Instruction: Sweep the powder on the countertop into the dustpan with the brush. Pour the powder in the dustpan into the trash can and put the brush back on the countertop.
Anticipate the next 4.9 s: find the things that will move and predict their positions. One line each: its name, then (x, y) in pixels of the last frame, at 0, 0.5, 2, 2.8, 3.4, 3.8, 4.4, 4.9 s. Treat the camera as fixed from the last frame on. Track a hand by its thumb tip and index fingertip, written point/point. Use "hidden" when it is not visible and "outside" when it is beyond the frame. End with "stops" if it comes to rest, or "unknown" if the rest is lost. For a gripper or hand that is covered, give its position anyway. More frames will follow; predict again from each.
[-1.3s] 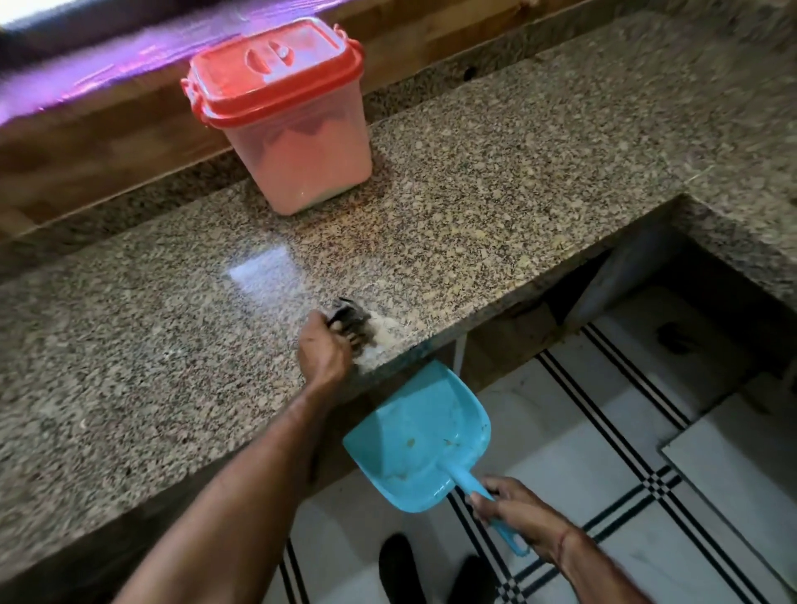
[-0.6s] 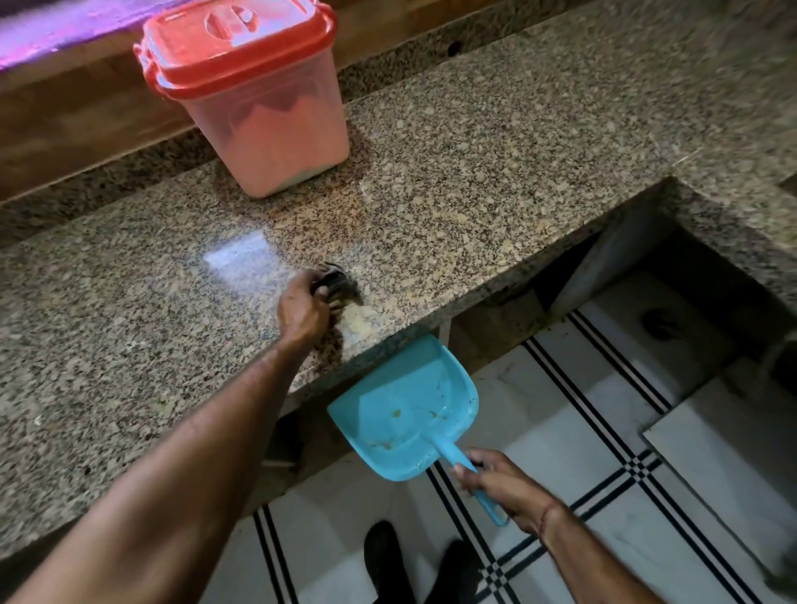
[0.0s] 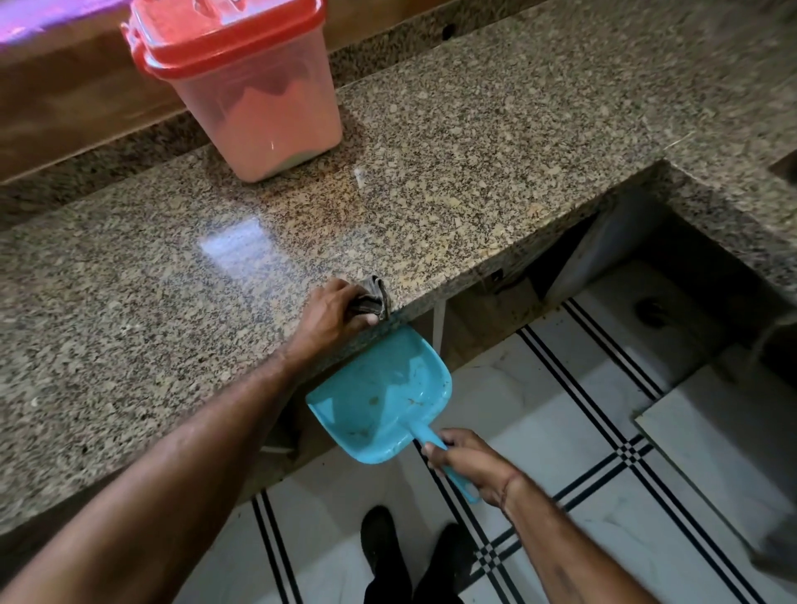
blue plastic dustpan: (384, 400) (371, 399) (373, 398) (367, 401) (358, 403) (371, 405) (240, 521) outside
small dirty cleaning cloth: (370, 300) (359, 310) (351, 296) (347, 314) (330, 287) (346, 320) (176, 508) outside
left hand: (373, 317)/(363, 297) (349, 303)/(353, 305) (340, 292)/(345, 291) (343, 315)/(342, 321) (325, 294)/(326, 286) (344, 321)/(345, 316) (178, 510)/(176, 517) outside
right hand: (427, 449)/(424, 458) (408, 446)/(407, 450) (407, 450)/(407, 456) (400, 451)/(401, 458) (393, 449)/(394, 457) (404, 454)/(404, 462) (284, 558)/(286, 572) outside

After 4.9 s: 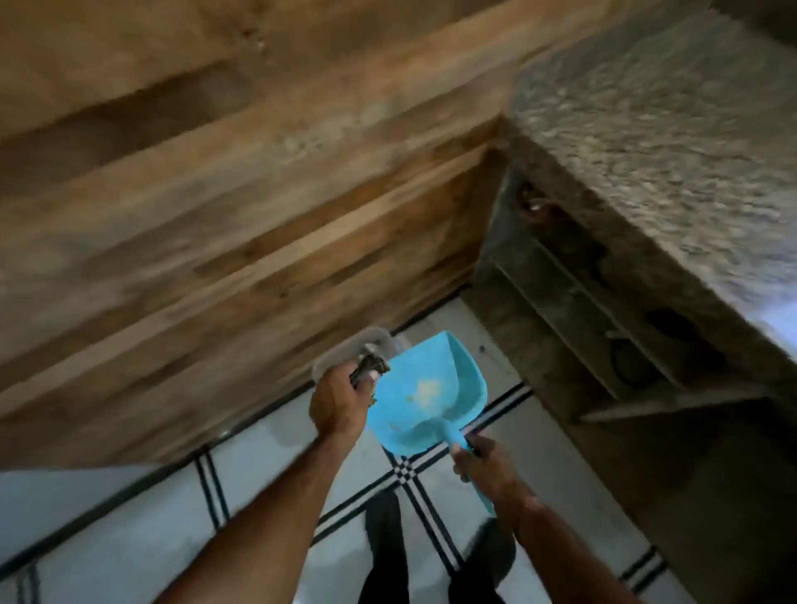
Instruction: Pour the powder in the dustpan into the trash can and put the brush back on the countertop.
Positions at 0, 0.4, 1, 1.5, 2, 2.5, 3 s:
blue plastic dustpan: (426, 397) (371, 383) (349, 363) (359, 363) (345, 356) (345, 356) hidden
small dirty cleaning cloth: (369, 369) (325, 364) (312, 371) (320, 368) (352, 368) (524, 293) (782, 246)
left hand: (374, 375)/(365, 377) (328, 361)/(321, 364) (311, 368)/(305, 371) (320, 364)/(321, 372) (345, 348)/(356, 359) (549, 279)/(522, 274) (780, 226)/(735, 211)
right hand: (454, 454)/(452, 457) (379, 396)/(386, 405) (361, 382)/(368, 388) (367, 395)/(377, 391) (373, 351)/(363, 361) (546, 282)/(533, 295) outside

